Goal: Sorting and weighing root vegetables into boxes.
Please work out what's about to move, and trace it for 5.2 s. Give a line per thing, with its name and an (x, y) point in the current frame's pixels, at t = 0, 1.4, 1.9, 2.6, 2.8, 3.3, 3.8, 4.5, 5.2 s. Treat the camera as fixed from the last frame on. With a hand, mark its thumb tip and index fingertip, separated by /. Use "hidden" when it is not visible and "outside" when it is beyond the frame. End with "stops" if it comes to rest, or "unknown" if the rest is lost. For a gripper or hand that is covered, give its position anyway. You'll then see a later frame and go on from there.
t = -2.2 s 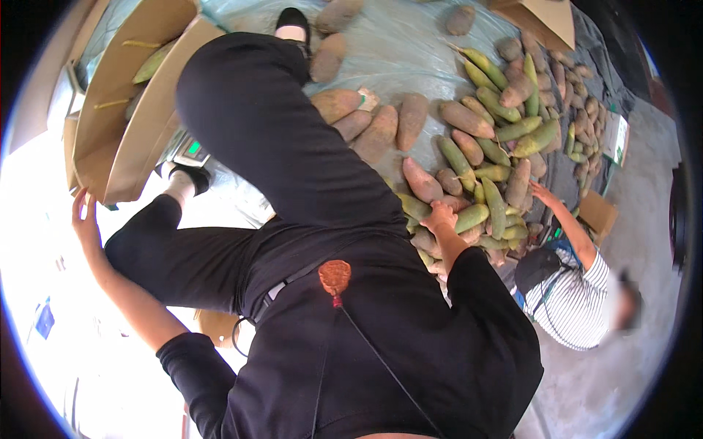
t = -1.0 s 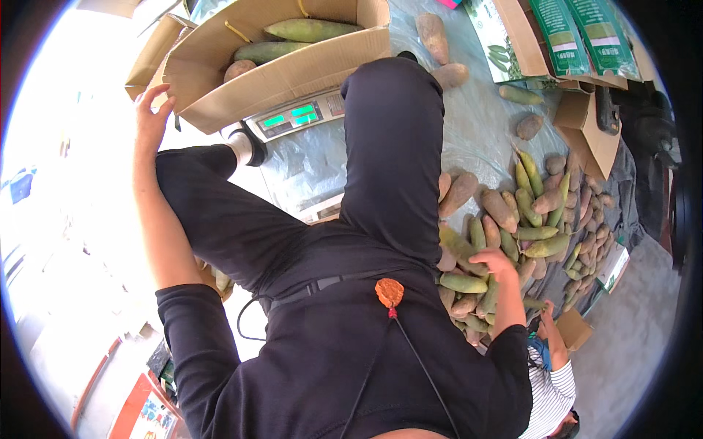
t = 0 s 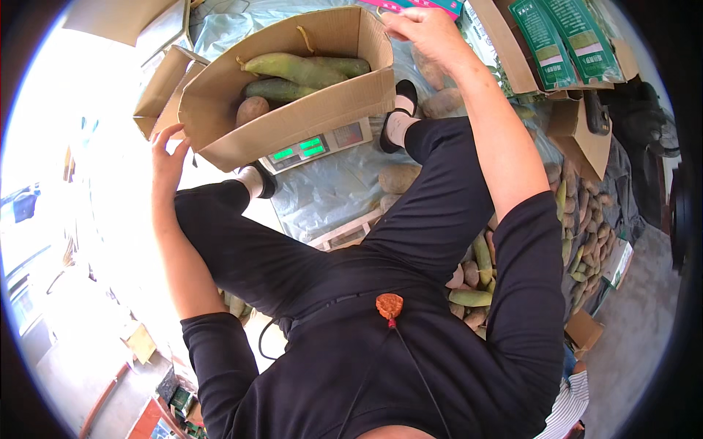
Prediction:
cardboard gift box of radishes: (288, 88) (279, 81) (294, 88) (183, 161) (136, 217) (166, 249) (150, 251) stops
left hand: (188, 140)/(183, 125) (177, 120)/(175, 128) (210, 122)/(209, 134) (149, 208)/(148, 213) (142, 254)/(143, 260) (180, 303)/(182, 306) (168, 284)/(166, 285) (145, 244)/(139, 245) (204, 133)/(194, 103)
right hand: (386, 27)/(388, 23) (382, 39)/(410, 41) (391, 34)/(403, 35) (231, 74)/(253, 64) (188, 133)/(202, 126) (193, 189)/(199, 184) (278, 132)/(279, 127) (437, 26)/(435, 21) unknown

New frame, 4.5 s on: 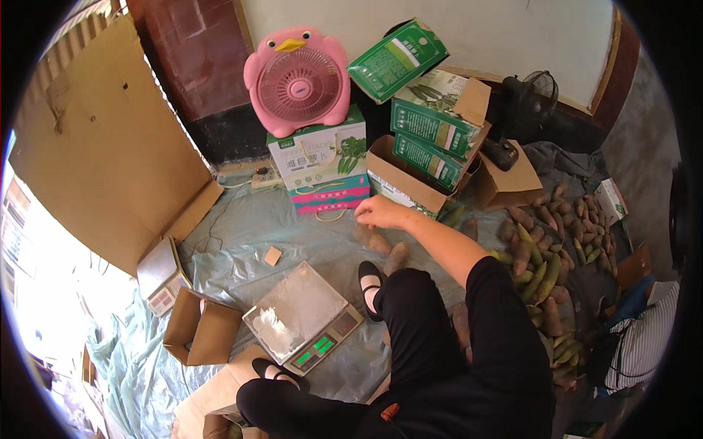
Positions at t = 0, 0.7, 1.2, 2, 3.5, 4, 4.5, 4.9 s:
green printed cardboard box with yellow handles: (398, 60) (403, 59) (400, 61) (416, 41) (283, 303) (292, 304) (295, 300) (298, 299)
left hand: outside (244, 353)/(228, 333) (243, 354)/(230, 336) (242, 358)/(228, 339) (243, 371)/(228, 354) (248, 369)/(234, 350) (291, 344)/(277, 316) (294, 340)/(288, 337)
right hand: (358, 222)/(356, 218) (418, 66)/(424, 57) (411, 59)/(421, 48) (458, 20)/(472, 9) (344, 255)/(332, 253) (340, 245)/(342, 240) (415, 251)/(413, 247) (471, 326)/(472, 325)

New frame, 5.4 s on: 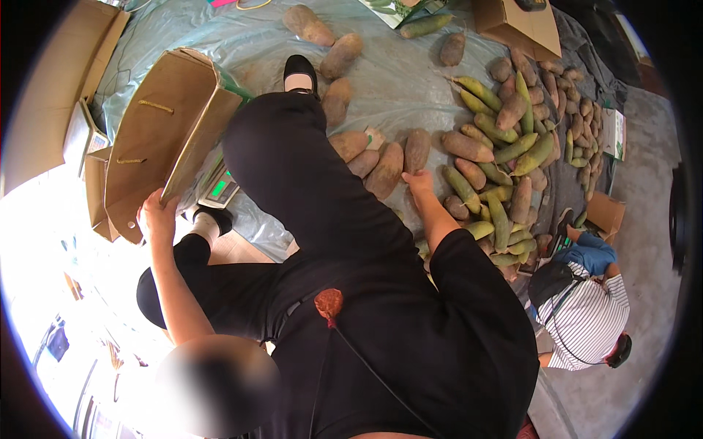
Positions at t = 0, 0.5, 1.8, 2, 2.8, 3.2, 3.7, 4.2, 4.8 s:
long brown radish: (416, 151) (418, 149) (139, 128) (168, 153) hidden hidden hidden hidden (206, 139)
pinkish tapered radish: (434, 212) (434, 212) (434, 212) (434, 212) (434, 212) (434, 212) (424, 199) (438, 209) (352, 19)
left hand: (175, 198)/(168, 193) (177, 200)/(172, 197) (186, 191)/(181, 188) (183, 194)/(179, 188) (178, 194)/(172, 186) (172, 196)/(168, 187) (177, 195)/(169, 187) (181, 195)/(178, 191) (185, 192)/(184, 186)
right hand: (399, 177)/(409, 176) (405, 155)/(433, 149) (165, 133)/(140, 102) (190, 150)/(173, 131) (350, 22)/(348, 1) (438, 181)/(442, 170) (417, 193)/(424, 191) (435, 195)/(443, 185) (382, 23)/outside

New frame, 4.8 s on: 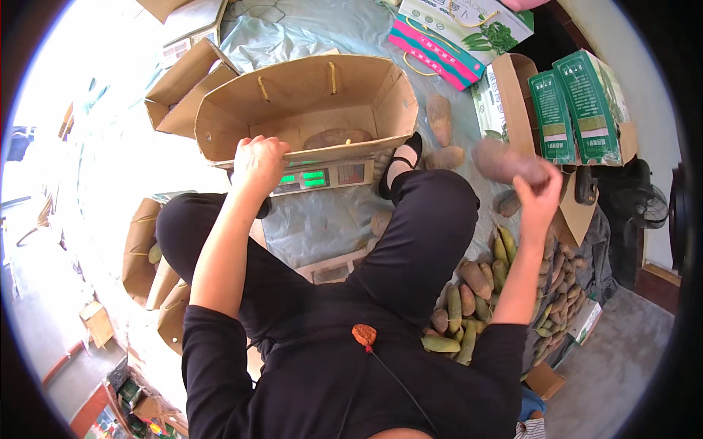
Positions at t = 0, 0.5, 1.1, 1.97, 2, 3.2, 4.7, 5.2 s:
pinkish tapered radish: (507, 164) (359, 96) (337, 112) stops
green radish with a pale tip: hidden hidden hidden (448, 297) (448, 297) (453, 299) (295, 128) (295, 128)
left hand: (281, 162)/(284, 156) (278, 161)/(283, 161) (278, 162)/(277, 150) (262, 154)/(261, 145) (261, 154)/(260, 145) (270, 164)/(269, 154) (275, 158)/(275, 149) (273, 157)/(271, 148)
right hand: (518, 178)/(541, 160) (357, 94)/(360, 67) (425, 97)/(423, 76) (442, 306)/(449, 303) (443, 304)/(450, 301) (450, 302)/(460, 291) (419, 88)/(420, 61) (483, 256)/(489, 250)

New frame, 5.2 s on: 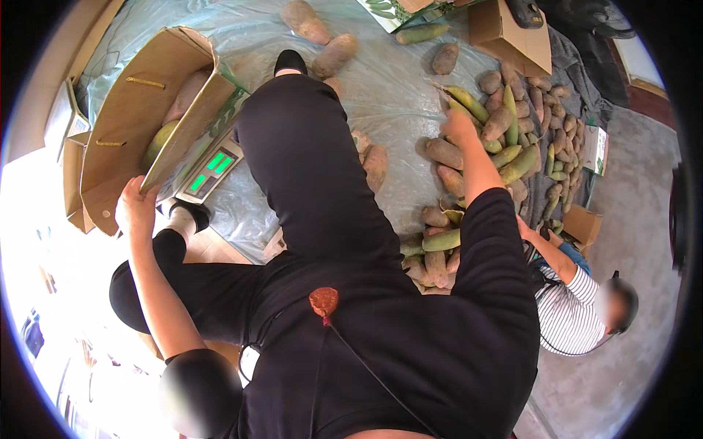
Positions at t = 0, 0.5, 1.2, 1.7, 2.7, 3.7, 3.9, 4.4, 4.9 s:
green printed cardboard box with yellow handles: (156, 126) (149, 123) (140, 130) (140, 137) (140, 144) (156, 125) (145, 129) (147, 130) (138, 133)
thick brown radish: (444, 153) (442, 153) (419, 137) (339, 9) (137, 175) hidden hidden hidden hidden
long green radish: (442, 240) (442, 240) (442, 240) (442, 240) (442, 240) (442, 240) (459, 239) (451, 240) (431, 180)
left hand: (154, 188)/(148, 182) (155, 190)/(149, 191) (155, 193)/(152, 186) (158, 189)/(156, 183) (161, 187)/(157, 184) (153, 180)/(142, 172) (147, 188)/(136, 177) (157, 192)/(140, 168) (175, 214)/(134, 188)
right hand: (443, 127)/(446, 117) (442, 166)/(442, 138) (411, 150)/(420, 124) (348, 24)/outside (144, 106)/(136, 85) (435, 229)/(437, 222) (430, 243)/(425, 231) (430, 233)/(431, 221) (441, 168)/(451, 151)

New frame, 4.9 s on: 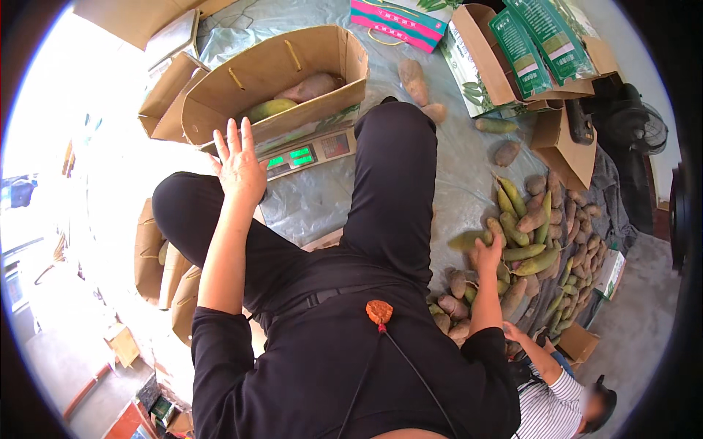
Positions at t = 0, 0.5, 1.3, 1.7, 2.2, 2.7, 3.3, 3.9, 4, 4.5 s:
long green radish: (470, 240) (416, 38) hidden hidden hidden hidden (322, 85) (322, 85) (322, 85) hidden
brown oval radish: (458, 283) (458, 283) (458, 283) (458, 283) (465, 280) (453, 283) (467, 260) (393, 44) (315, 52) (270, 99)
right hand: (477, 240)/(490, 230) (456, 50)/(472, 25) (459, 280)/(463, 274) (440, 294)/(444, 294) (453, 280)/(463, 268) (447, 278)/(448, 274) (454, 258)/(466, 250) (418, 55)/(428, 27) (378, 52)/(388, 28) (441, 231)/(442, 226)

